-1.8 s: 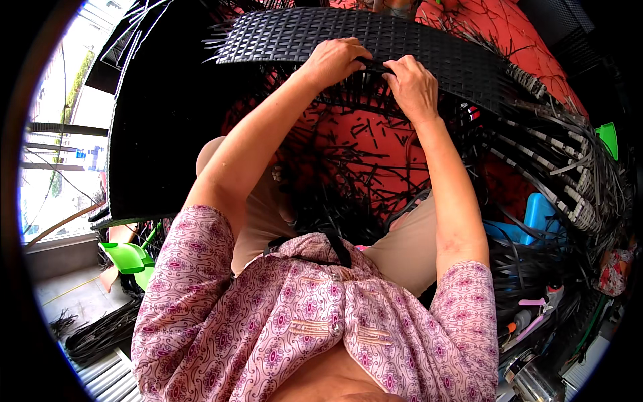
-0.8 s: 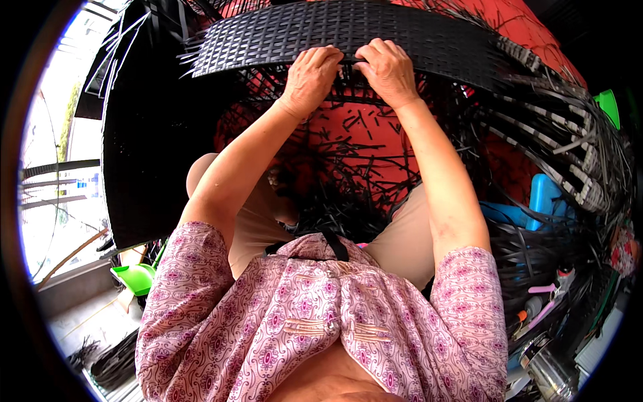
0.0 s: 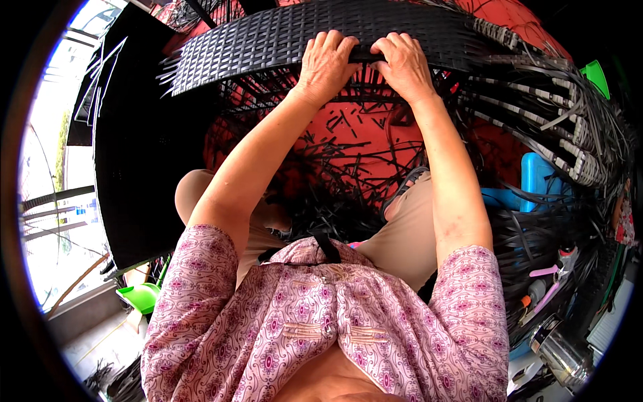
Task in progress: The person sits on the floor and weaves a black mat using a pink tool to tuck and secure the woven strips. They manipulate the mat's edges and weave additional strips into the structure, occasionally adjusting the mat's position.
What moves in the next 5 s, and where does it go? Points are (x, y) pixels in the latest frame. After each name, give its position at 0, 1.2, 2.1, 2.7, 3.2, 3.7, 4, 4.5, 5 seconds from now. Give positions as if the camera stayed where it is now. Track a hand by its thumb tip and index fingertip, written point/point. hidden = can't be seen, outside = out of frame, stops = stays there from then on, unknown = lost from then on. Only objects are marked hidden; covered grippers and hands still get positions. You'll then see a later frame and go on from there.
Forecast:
black woven rattan panel: (321, 32) (339, 91) (336, 89) (328, 83) (325, 85) (322, 86) (320, 89) (316, 83) (310, 80)
left hand: (359, 64)/(358, 44) (363, 152)/(386, 110) (387, 167)/(409, 108) (426, 99)/(423, 67) (424, 111)/(422, 83) (431, 100)/(417, 63) (429, 103)/(419, 69) (422, 91)/(419, 67) (209, 58)/(182, 61)
right hand: (382, 60)/(380, 47) (426, 180)/(435, 140) (430, 181)/(442, 131) (422, 171)/(437, 110) (447, 106)/(464, 101) (455, 102)/(465, 95) (454, 103)/(464, 98) (400, 166)/(415, 136) (416, 160)/(417, 134)

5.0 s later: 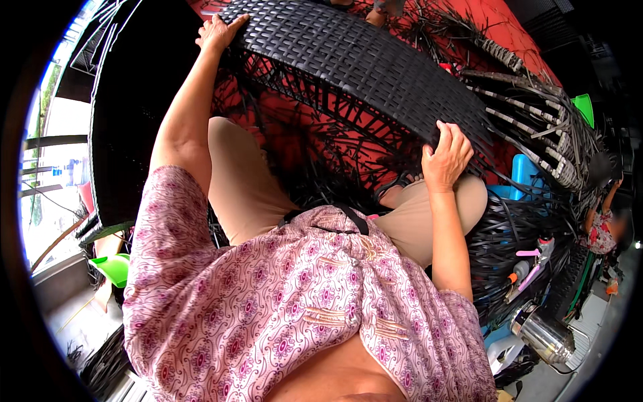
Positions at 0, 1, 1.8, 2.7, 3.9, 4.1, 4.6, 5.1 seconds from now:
black woven rattan panel: (354, 58) (382, 95) (366, 88) (342, 82) (306, 81) (303, 80) (295, 84) (290, 78)
left hand: (248, 17)/(215, 14) (374, 140)/(379, 117) (380, 136)/(387, 125) (317, 128)/(318, 114) (256, 124)/(248, 102) (242, 125)/(232, 105) (243, 127)/(235, 113) (244, 127)/(230, 97)
right hand: (432, 144)/(441, 121) (426, 139)/(426, 125) (403, 134)/(403, 129) (351, 126)/(348, 113) (279, 127)/(276, 104) (263, 128)/(255, 107) (260, 123)/(252, 109) (259, 124)/(248, 85)

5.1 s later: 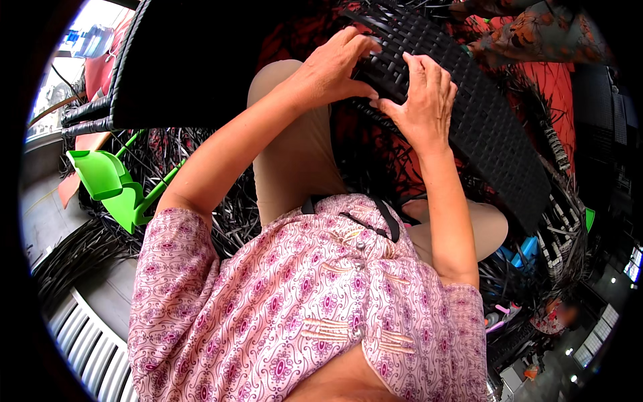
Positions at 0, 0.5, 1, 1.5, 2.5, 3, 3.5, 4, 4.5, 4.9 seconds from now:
black woven rattan panel: (452, 86) (454, 90) (460, 89) (472, 109) (486, 132) (485, 141) (487, 133) (477, 129) (462, 115) (458, 115)
left hand: (367, 91)/(377, 53) (363, 91)/(388, 61) (364, 90)/(403, 44) (396, 122)/(443, 71) (466, 180)/(512, 148) (470, 178)/(506, 155) (490, 138)/(501, 107) (486, 144)/(492, 120) (480, 105)/(488, 88) (477, 112)/(488, 95)
right hand: (383, 98)/(405, 58) (380, 97)/(395, 63) (388, 99)/(413, 52) (430, 140)/(474, 92) (480, 188)/(514, 154) (485, 181)/(509, 158) (497, 137)/(515, 124) (502, 112)/(514, 105) (489, 114)/(504, 102) (490, 117)/(503, 107)

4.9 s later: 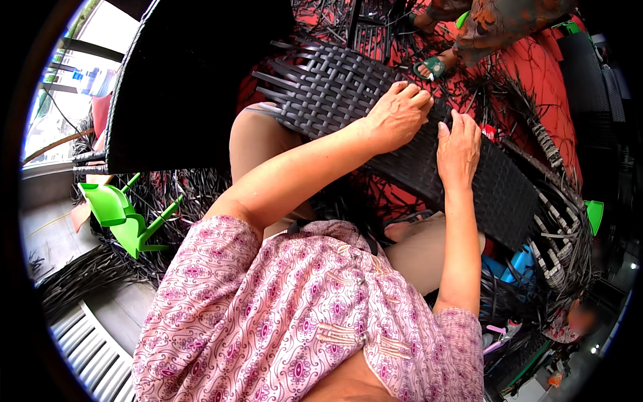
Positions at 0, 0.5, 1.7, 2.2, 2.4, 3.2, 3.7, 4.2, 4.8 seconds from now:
black woven rattan panel: (404, 131) (399, 126) (408, 136) (429, 142) (426, 143) (430, 148) (427, 151) (436, 151) (415, 157)
left hand: (424, 123)/(433, 102) (365, 81)/(373, 54) (323, 71)/(337, 54) (451, 126)/(456, 114) (452, 129)/(457, 119) (458, 124)/(457, 117) (452, 129)/(454, 124) (448, 116)/(450, 111) (410, 88)/(415, 83)
right hand: (442, 125)/(455, 111) (430, 110)/(447, 98) (432, 121)/(444, 103) (483, 148)/(495, 142) (484, 148)/(495, 147) (468, 131)/(475, 131) (465, 139)/(469, 141) (532, 175)/(534, 175) (501, 198)/(493, 194)

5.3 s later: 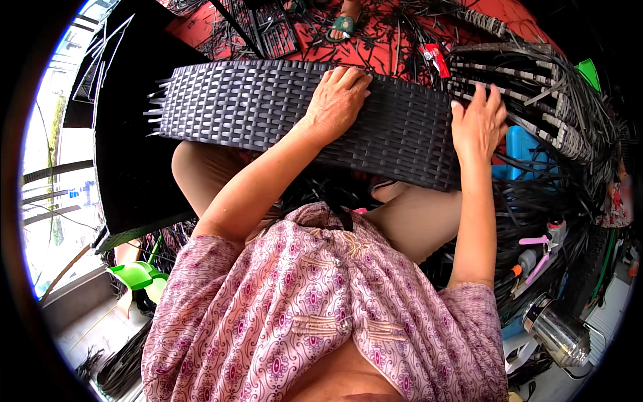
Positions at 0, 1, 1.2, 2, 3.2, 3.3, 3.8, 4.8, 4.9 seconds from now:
black woven rattan panel: (316, 113) (298, 109) (297, 112) (311, 119) (299, 140) (297, 138) (284, 140) (267, 139) (266, 139)
left hand: (364, 94)/(371, 78) (378, 96)/(378, 87) (374, 104)/(376, 92) (409, 126)/(417, 103) (334, 116)/(340, 93) (323, 121)/(330, 99) (318, 124)/(324, 105) (287, 112)/(282, 107) (283, 109)/(278, 104)
right hand: (451, 98)/(470, 91) (399, 96)/(408, 95) (398, 104)/(405, 103) (452, 118)/(468, 109) (453, 169)/(473, 156) (454, 170)/(473, 157) (326, 113)/(325, 98) (302, 98)/(305, 94) (295, 94)/(298, 90)

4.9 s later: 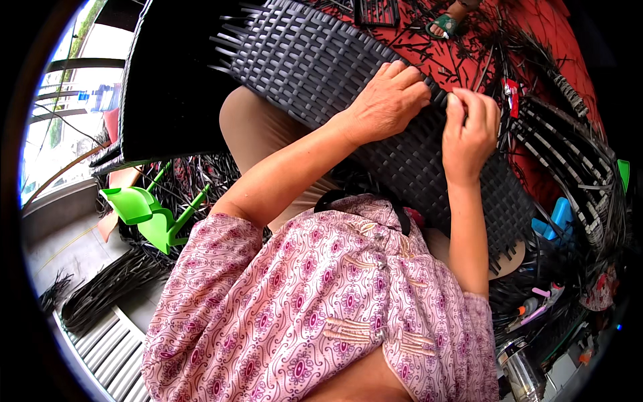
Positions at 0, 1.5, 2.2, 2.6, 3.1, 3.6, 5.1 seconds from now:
black woven rattan panel: (392, 123) (377, 104) (376, 112) (394, 125) (407, 137) (422, 152) (381, 115)
left hand: (420, 100)/(422, 94) (357, 55)/(361, 43) (348, 43)/(346, 35) (333, 38)/(334, 34) (433, 101)/(441, 93) (432, 110)/(440, 108) (477, 179)/(483, 172)
right hand: (449, 97)/(453, 95) (367, 70)/(370, 45) (360, 75)/(364, 56) (412, 110)/(426, 88) (458, 148)/(468, 134) (457, 156)/(467, 145) (506, 208)/(509, 201)

